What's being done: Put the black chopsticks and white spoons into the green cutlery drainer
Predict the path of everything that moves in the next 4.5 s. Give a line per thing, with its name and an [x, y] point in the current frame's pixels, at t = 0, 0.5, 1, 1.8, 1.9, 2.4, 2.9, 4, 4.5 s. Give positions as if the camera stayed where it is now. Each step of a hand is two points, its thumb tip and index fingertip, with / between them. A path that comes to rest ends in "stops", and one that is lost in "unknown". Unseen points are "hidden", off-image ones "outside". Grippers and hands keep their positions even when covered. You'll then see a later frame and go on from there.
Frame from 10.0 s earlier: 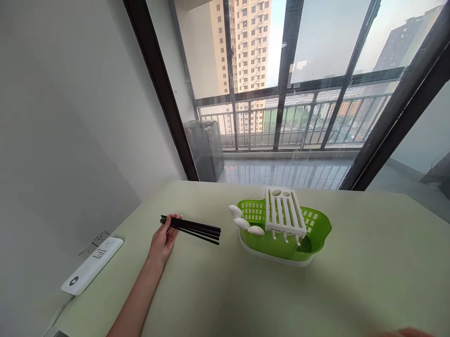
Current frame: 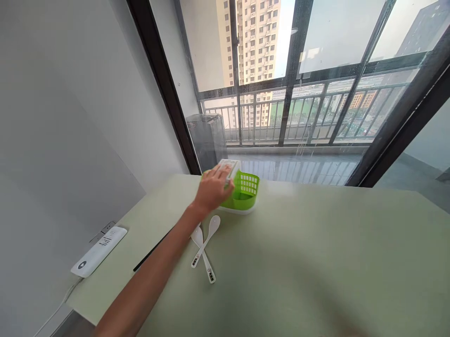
green cutlery drainer: [231, 190] [211, 187] stops
left hand: [231, 181]/[233, 168] [209, 180]/[210, 168] [268, 235]/[274, 239] [286, 272]/[290, 273] [286, 273]/[289, 274] [289, 277]/[291, 276] stops

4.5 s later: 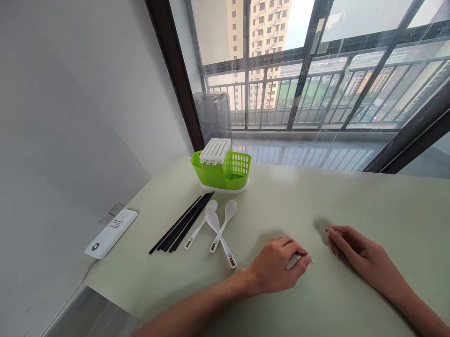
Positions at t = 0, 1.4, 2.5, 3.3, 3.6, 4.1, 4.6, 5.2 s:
left hand: [310, 262]/[309, 262] [183, 226]/[173, 210] [179, 229]/[171, 212] [177, 231]/[174, 212] [177, 232]/[174, 213] [176, 234]/[175, 218] [177, 235]/[174, 224] [175, 233]/[173, 228]

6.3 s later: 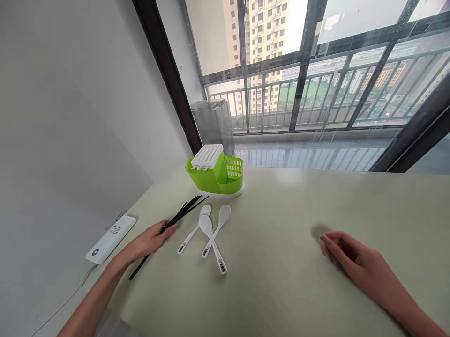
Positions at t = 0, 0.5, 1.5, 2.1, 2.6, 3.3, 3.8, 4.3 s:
black chopsticks: [171, 224] [223, 242] [265, 260] [254, 254] [255, 256] [258, 263] [255, 267] [255, 267]
left hand: [179, 225]/[172, 235] [229, 243]/[226, 260] [260, 270]/[259, 266] [249, 263]/[248, 259] [244, 266]/[250, 259] [255, 272]/[249, 262] [210, 233]/[202, 236] [213, 239]/[203, 244]
right hand: [324, 242]/[324, 247] [323, 240]/[325, 248] [305, 251]/[299, 225] [305, 252]/[299, 228] stops

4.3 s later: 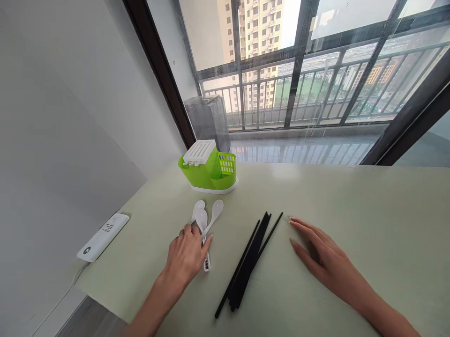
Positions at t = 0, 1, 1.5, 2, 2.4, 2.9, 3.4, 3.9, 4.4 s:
white spoons: [203, 227] [199, 224] [204, 222] [229, 225] [289, 247] [297, 254] [302, 260] [303, 268] [299, 270]
left hand: [207, 235]/[198, 240] [198, 230]/[191, 231] [198, 230]/[200, 228] [216, 239]/[226, 226] [270, 266]/[278, 250] [282, 267]/[287, 255] [289, 275]/[291, 257] [289, 278]/[290, 260] [296, 253]/[280, 223]
right hand: [297, 246]/[289, 224] [298, 245]/[291, 224] [298, 246]/[290, 224] [302, 240]/[295, 223] [320, 229]/[310, 212] [323, 222]/[315, 215] [329, 220]/[322, 216] [334, 220]/[328, 218] [337, 219]/[332, 218]

